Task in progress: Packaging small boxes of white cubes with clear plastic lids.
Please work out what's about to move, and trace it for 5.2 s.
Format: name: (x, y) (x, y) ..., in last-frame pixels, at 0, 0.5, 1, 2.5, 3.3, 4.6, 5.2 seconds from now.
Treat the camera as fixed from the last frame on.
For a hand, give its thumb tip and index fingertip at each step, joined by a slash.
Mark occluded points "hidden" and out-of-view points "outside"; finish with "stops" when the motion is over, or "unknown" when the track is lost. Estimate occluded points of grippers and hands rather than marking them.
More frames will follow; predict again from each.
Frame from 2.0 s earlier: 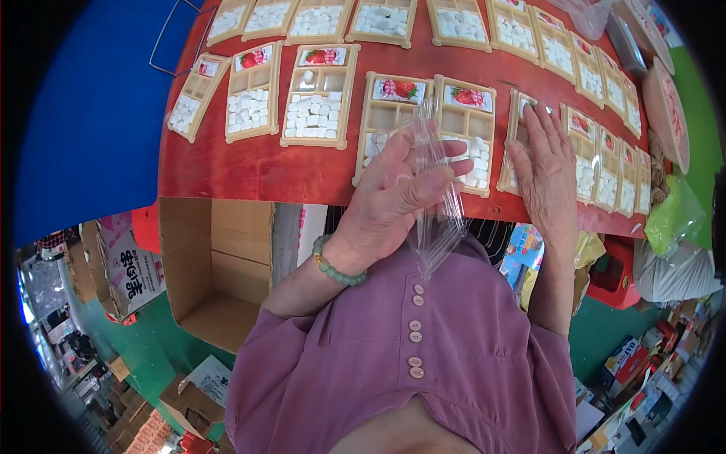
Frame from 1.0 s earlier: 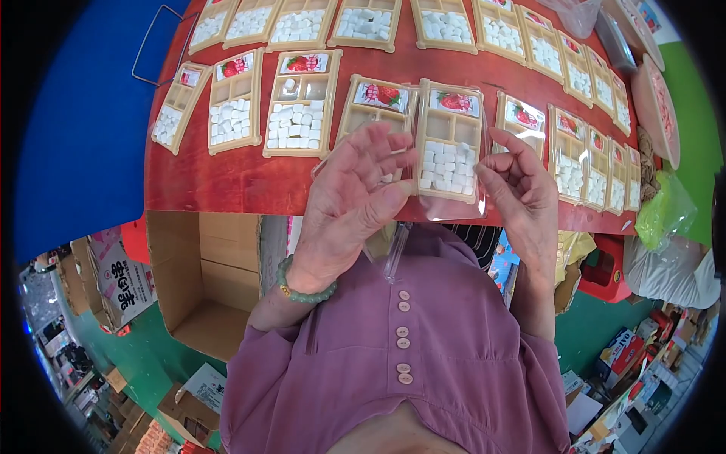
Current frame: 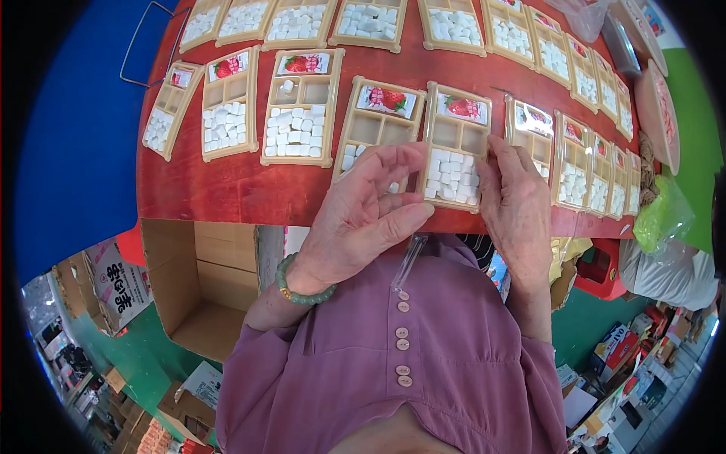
clear plastic lid: (456, 148) (456, 145) (460, 141) (464, 129) stops
clear plastic lid: (388, 221) (372, 221) (355, 213) (380, 141) (384, 135) (392, 126) hidden
beige box of white cubes: (456, 148) (455, 144) (458, 141) (464, 129) stops
left hand: (427, 212)/(421, 152) (410, 213)/(407, 148) (336, 166)/(374, 127) (357, 142)/(337, 105) (400, 166)/(370, 106) (397, 180)/(362, 117) (519, 163)/(449, 58)
right hand: (489, 165)/(494, 141) (450, 165)/(458, 113) (435, 161)/(445, 108) (415, 177)/(429, 130) (423, 192)/(420, 161) (622, 54)/(626, 57) (621, 80)/(623, 70)

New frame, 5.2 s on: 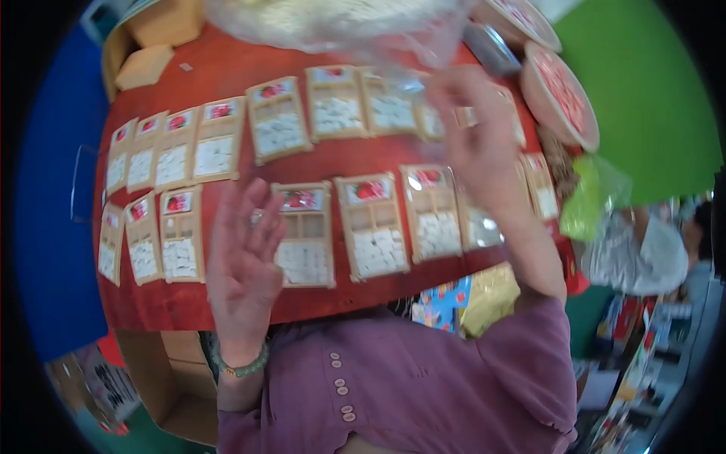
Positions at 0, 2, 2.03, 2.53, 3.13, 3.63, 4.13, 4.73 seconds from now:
stack of clear plastic lids: (403, 91) (376, 327) (375, 333) (304, 310) (208, 334) (169, 359) (161, 368) (165, 376)
left hand: (282, 273)/(241, 190) (358, 329)/(312, 247) (355, 332)/(298, 235) (307, 347)/(297, 229) (177, 346)/(207, 261) (234, 379)/(205, 280) (235, 390)/(210, 293) (245, 390)/(206, 304)
right hand: (441, 102)/(435, 91) (390, 343)/(403, 333) (384, 341)/(399, 335) (564, 165)/(568, 152) (566, 154)/(572, 148) (255, 383)/(250, 363) (247, 380)/(244, 380) (264, 379)/(251, 379)

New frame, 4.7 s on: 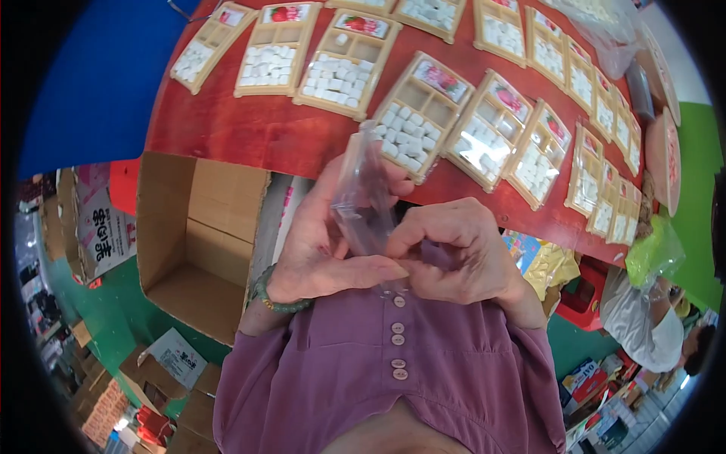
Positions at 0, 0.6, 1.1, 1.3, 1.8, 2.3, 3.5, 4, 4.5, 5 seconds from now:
stack of clear plastic lids: (366, 207) (322, 186) (329, 176) (333, 182) (286, 180) (338, 165) (258, 139) (258, 141) (265, 142) (296, 138)
clear plastic lid: hidden hidden hidden hidden (361, 168) (364, 144) (350, 65) (344, 65) (350, 65) (358, 63)
left hand: (396, 275)/(379, 142) (370, 220)/(332, 128) (372, 208)/(330, 119) (371, 220)/(330, 120) (313, 198)/(306, 116) (385, 200)/(315, 97) (278, 143)/(269, 89) (276, 141)/(274, 89) (282, 145)/(278, 87) (314, 161)/(294, 83)
right hand: (409, 268)/(399, 263) (379, 212)/(374, 213) (367, 193)/(359, 175) (358, 204)/(356, 198) (400, 145)/(399, 143) (361, 136)/(379, 141) (369, 30)/(403, 18) (374, 20)/(386, 17) (376, 27)/(401, 19) (380, 35)/(401, 14)

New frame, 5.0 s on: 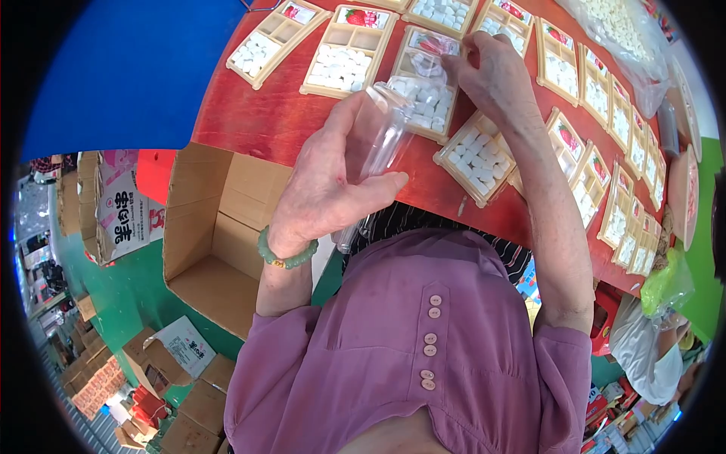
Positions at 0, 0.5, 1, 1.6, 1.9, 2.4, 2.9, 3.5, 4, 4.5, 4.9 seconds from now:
stack of clear plastic lids: (374, 153) (365, 153) (350, 163) (277, 146) (291, 128) (345, 122) (348, 123) (273, 146) (275, 157) (277, 161) (250, 164)
clear plastic lid: (427, 82) (424, 83) (396, 93) stops
clear plastic lid: hidden hidden hidden (342, 54) (347, 48) (359, 54) (360, 52) (287, 48) stops
left hand: (393, 180)/(374, 96) (391, 170)/(371, 106) (393, 174)/(359, 105) (304, 141)/(265, 86) (325, 141)/(278, 81) (350, 154)/(311, 82) (347, 152)/(314, 77) (310, 173)/(277, 81) (300, 166)/(285, 89) (310, 165)/(284, 90) (269, 159)/(261, 99)
right hand: (452, 57)/(471, 39) (429, 74)/(426, 54) (375, 134)/(369, 132) (395, 11)/(394, 5) (387, 7)/(387, 7) (386, 21)/(400, 10) (384, 42)/(393, 27) (277, 130)/(267, 123) (279, 122)/(267, 118) (278, 122)/(272, 126) (279, 100)/(272, 101)

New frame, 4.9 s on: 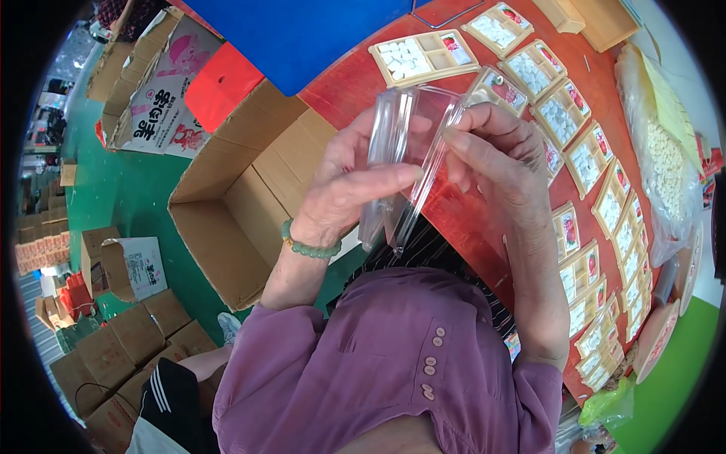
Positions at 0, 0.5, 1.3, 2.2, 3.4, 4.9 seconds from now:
stack of clear plastic lids: (383, 165) (402, 143) (349, 96) (388, 92) (363, 117) (433, 132)
clear plastic lid: (427, 165) (443, 146) (423, 57) (429, 62) (404, 77) (411, 77)
beige box of white cubes: (423, 57) (423, 57) (423, 57) (429, 63) (404, 79) (411, 77)
left hand: (415, 177)/(418, 114) (427, 170)/(407, 89) (381, 90)/(366, 51) (397, 114)/(390, 72) (364, 155)/(350, 82) (474, 149)/(463, 87)
right hand: (455, 137)/(447, 133) (470, 104)/(469, 75) (470, 38)/(473, 34) (465, 54)/(472, 44) (401, 92)/(405, 67) (465, 117)/(453, 108)

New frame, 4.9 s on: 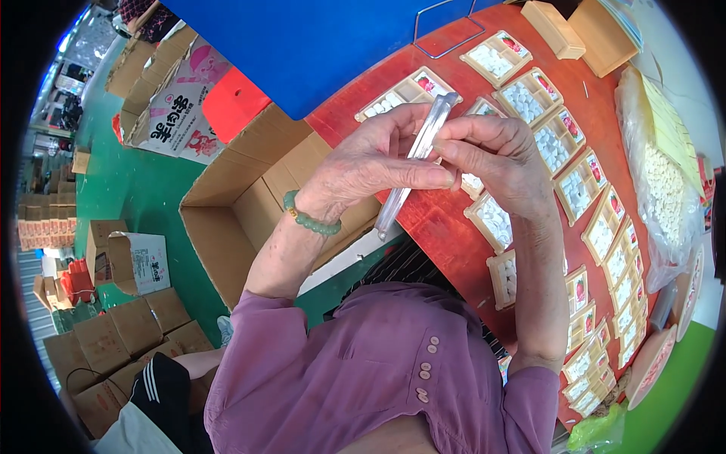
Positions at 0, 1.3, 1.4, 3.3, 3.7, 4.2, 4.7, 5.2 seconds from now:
stack of clear plastic lids: (415, 162) (447, 107) (439, 108) (499, 261) (493, 235) (387, 150) (370, 149) (369, 145)
clear plastic lid: hidden hidden hidden (516, 269) (508, 242) (525, 92) (501, 54) (500, 58)
left hand: (447, 179)/(449, 119) (449, 160)/(442, 97) (440, 153)/(432, 91) (498, 303)/(520, 207) (504, 270)/(521, 182) (411, 170)/(382, 97) (378, 164)/(374, 104) (376, 168)/(372, 103)
right hand: (445, 149)/(434, 141) (459, 133)/(452, 131) (453, 131)/(449, 130) (523, 283)/(520, 276) (526, 243)/(526, 243) (556, 64)/(550, 61) (528, 46)/(525, 50) (522, 49)/(528, 59)

